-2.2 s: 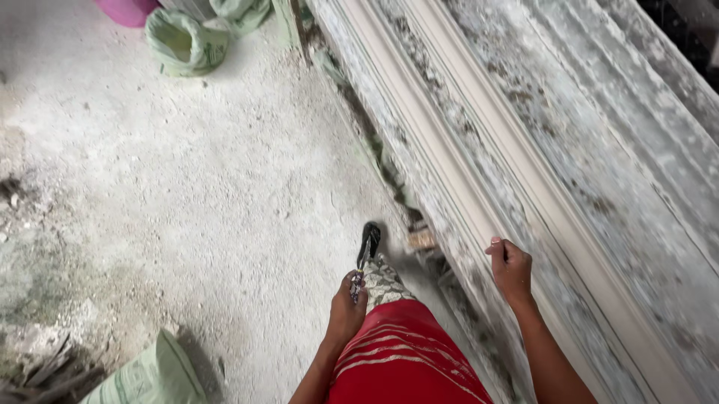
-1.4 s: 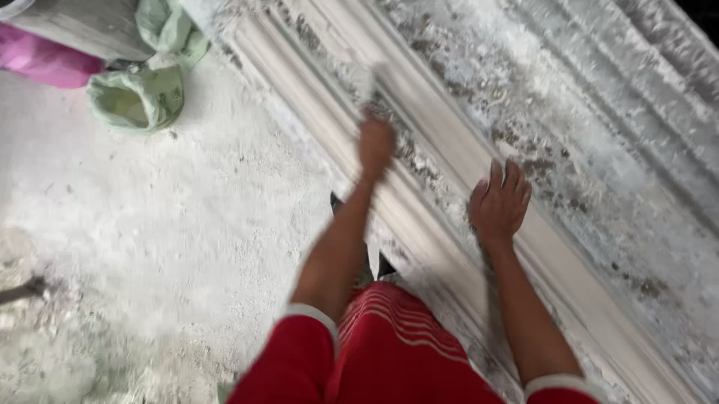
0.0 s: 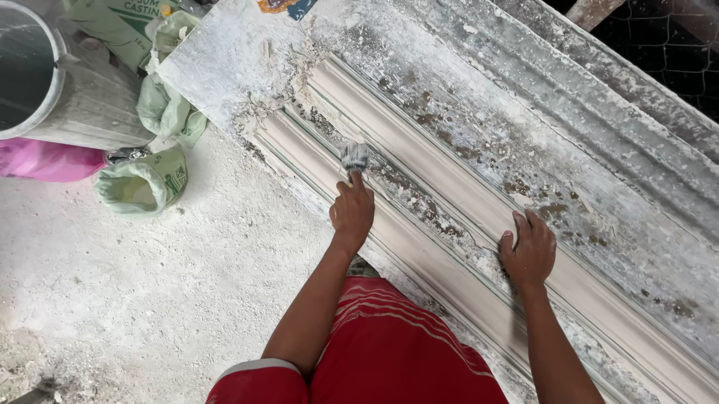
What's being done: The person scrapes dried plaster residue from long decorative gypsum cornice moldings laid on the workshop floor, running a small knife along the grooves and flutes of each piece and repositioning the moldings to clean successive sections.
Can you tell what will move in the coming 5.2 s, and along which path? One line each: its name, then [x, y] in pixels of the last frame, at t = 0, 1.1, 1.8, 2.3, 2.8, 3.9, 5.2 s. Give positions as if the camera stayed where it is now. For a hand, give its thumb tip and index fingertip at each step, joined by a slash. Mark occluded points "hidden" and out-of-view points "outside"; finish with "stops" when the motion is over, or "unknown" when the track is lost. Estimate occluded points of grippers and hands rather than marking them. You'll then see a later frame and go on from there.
small metal putty knife: [355, 166] [369, 159] [318, 109] [350, 140] [375, 187] [587, 345] outside
left hand: [365, 194]/[351, 178] [380, 169]/[363, 166] [340, 115]/[340, 126] [359, 155]/[347, 144] [363, 199]/[377, 188] [554, 357]/[567, 345] outside
right hand: [508, 232]/[517, 214] [509, 238]/[518, 220] [510, 237]/[520, 221] [511, 239]/[519, 222] [527, 267]/[544, 253] [508, 365]/[557, 377] outside

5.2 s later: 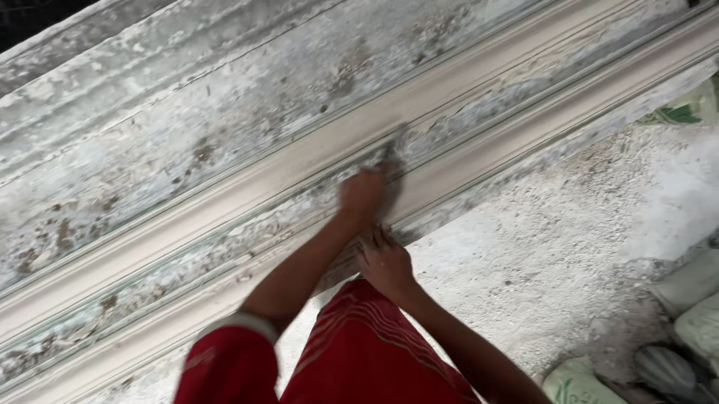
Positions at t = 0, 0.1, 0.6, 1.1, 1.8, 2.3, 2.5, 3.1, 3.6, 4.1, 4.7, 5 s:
small metal putty knife: [382, 157] [432, 131] [446, 129] [456, 110] [450, 145] [436, 135] [481, 111] [520, 91] [617, 27] [643, 16] [435, 101] [517, 62]
long gypsum cornice molding: [264, 185] [264, 185] [264, 185] [264, 185] [246, 181] [239, 180] stops
left hand: [381, 180]/[380, 171] [420, 155]/[426, 139] [438, 155]/[442, 144] [448, 138]/[448, 126] [451, 174]/[441, 157] [436, 154]/[454, 137] [462, 129]/[482, 113] [496, 114]/[517, 98] [600, 49]/[610, 38] [621, 43]/[632, 21] [439, 124]/[437, 110] [514, 78]/[515, 66]
right hand: [356, 248]/[363, 228] [385, 244]/[384, 236] [541, 147]/[537, 144] [631, 32]/[626, 29] outside [647, 7]/outside [659, 23]/[663, 9] [658, 31]/[656, 19] [662, 29]/[662, 16] [663, 32]/[662, 16] [652, 33]/[651, 23] [654, 36]/[651, 29]

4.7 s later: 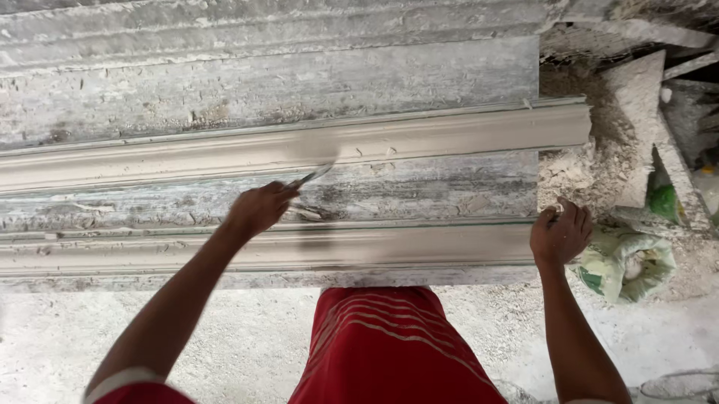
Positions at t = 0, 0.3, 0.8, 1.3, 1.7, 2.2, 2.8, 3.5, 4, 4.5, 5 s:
small metal putty knife: [308, 177] [406, 177] [505, 176] [557, 166] [385, 213] [272, 252] [95, 339] outside outside outside outside
left hand: [298, 200]/[307, 186] [394, 190]/[405, 178] [497, 190]/[497, 181] [556, 187]/[556, 178] [383, 230]/[393, 210] [289, 283]/[271, 266] [120, 353]/[106, 346] outside outside outside outside
right hand: [553, 210]/[560, 200] [555, 213]/[559, 204] [549, 216]/[553, 207] [547, 221]/[552, 209] [572, 154]/[596, 148] [580, 141]/[590, 153] [182, 257]/[186, 243] outside outside outside outside

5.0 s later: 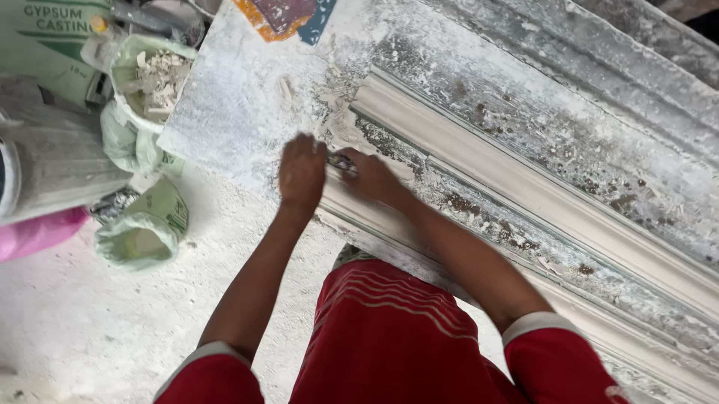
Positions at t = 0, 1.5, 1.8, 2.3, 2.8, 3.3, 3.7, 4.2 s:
small metal putty knife: [337, 162] [671, 312] [634, 311] [656, 330] [659, 338] [691, 354] [672, 347] outside
left hand: [314, 160]/[314, 156] [676, 339]/[660, 319] [646, 331]/[646, 313] [661, 337]/[663, 333] [651, 341]/[654, 330] [700, 368]/[688, 351] [672, 346]/[687, 348] outside
right hand: [343, 176]/[340, 158] [561, 353]/[581, 345] [681, 397]/outside outside [682, 372]/[693, 365] [694, 363]/[682, 354] [660, 353]/[655, 343] [718, 379]/[716, 370]

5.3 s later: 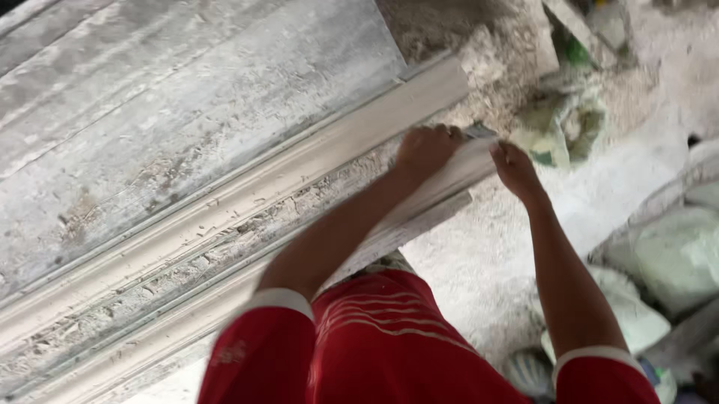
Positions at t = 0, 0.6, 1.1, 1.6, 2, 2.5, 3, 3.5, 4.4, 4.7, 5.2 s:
small metal putty knife: [469, 132] [321, 272] [280, 283] [345, 250] [342, 254] [336, 254] [472, 189] [464, 207] [293, 298] [291, 278] [249, 302]
long gypsum cornice molding: [101, 376] outside [139, 270] stops
left hand: [442, 146]/[446, 131] [312, 301]/[310, 279] [275, 313]/[277, 299] [331, 275]/[336, 259] [335, 273]/[341, 257] [340, 276]/[344, 259] [459, 212]/[464, 194] [466, 220]/[475, 204] [312, 294]/[287, 303] [309, 279]/[289, 286] [281, 294]/[261, 302]
right hand: [491, 139]/[497, 139] [492, 130]/[498, 132] [471, 218]/[479, 204] [436, 236]/[440, 218] [433, 251]/[429, 239] [443, 227]/[430, 223] [497, 159]/[469, 164] [505, 133]/[470, 135] [493, 75]/[490, 67] [370, 190]/[357, 163] [354, 216]/[332, 189]

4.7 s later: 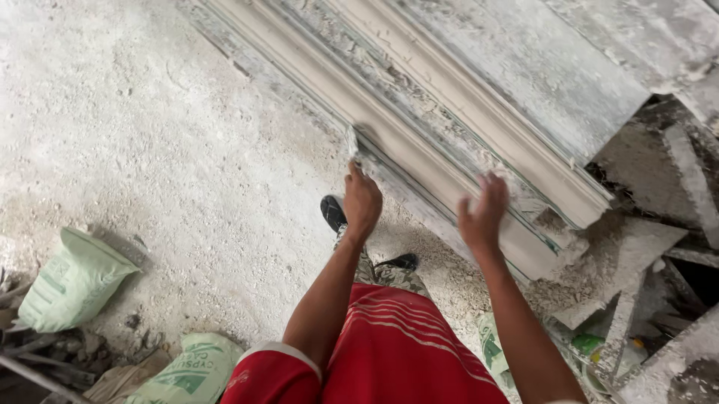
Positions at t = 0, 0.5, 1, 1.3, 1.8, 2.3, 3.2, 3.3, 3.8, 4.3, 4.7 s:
small metal putty knife: [353, 151] [318, 119] [283, 86] [304, 107] [262, 68] [188, 10] outside outside outside outside outside
left hand: [359, 167]/[342, 153] [335, 147]/[319, 131] [303, 107]/[288, 96] [307, 116]/[294, 100] [268, 82]/[259, 72] [201, 31]/[193, 30] outside outside outside outside outside
right hand: [465, 193]/[482, 174] [425, 191]/[443, 162] [357, 126]/[361, 98] [348, 112]/[350, 85] [358, 121]/[361, 97] [258, 45]/[256, 19] outside outside outside outside outside

